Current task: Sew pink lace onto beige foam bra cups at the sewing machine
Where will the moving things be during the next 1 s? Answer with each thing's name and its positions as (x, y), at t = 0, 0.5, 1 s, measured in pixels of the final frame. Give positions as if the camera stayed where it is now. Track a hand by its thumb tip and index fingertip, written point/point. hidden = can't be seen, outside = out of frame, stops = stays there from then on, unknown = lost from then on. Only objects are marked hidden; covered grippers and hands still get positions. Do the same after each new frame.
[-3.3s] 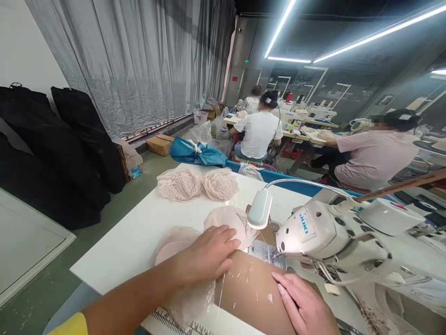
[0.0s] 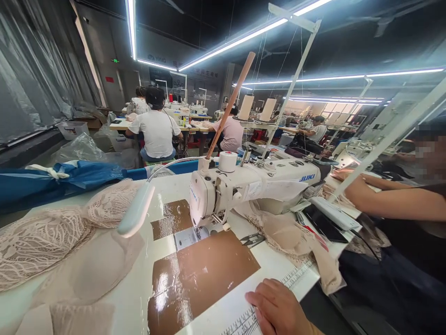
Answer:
right hand: (261, 307)/(247, 301) (262, 308)/(249, 302) outside

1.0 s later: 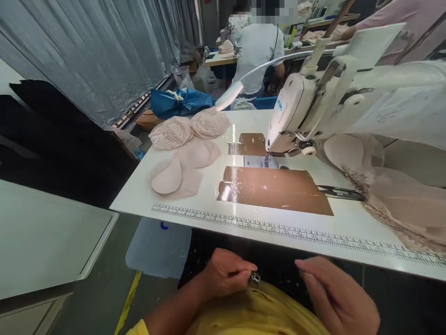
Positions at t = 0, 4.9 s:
left hand: (251, 273)/(258, 271) (127, 224)/(139, 216)

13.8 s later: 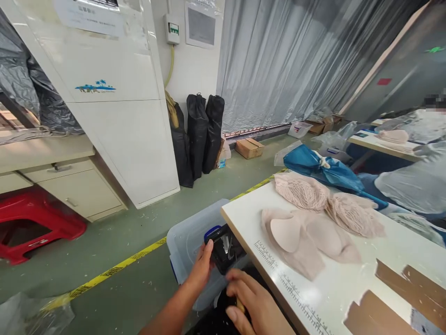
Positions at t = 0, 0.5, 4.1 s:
right hand: (223, 301)/(219, 296) (234, 290)/(224, 276) unknown

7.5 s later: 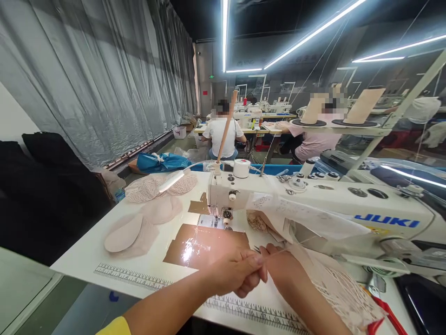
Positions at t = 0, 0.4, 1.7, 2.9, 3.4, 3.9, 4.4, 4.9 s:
metal bobbin case: hidden hidden hidden (225, 267) (217, 290) (215, 297) (223, 306) (218, 301)
black thread snips: (258, 250) (259, 262) (274, 277) stops
left hand: (263, 254)/(261, 278) (232, 268)/(230, 289) unknown
right hand: (267, 256)/(261, 257) (262, 272)/(253, 261) (214, 279)/(211, 275) unknown

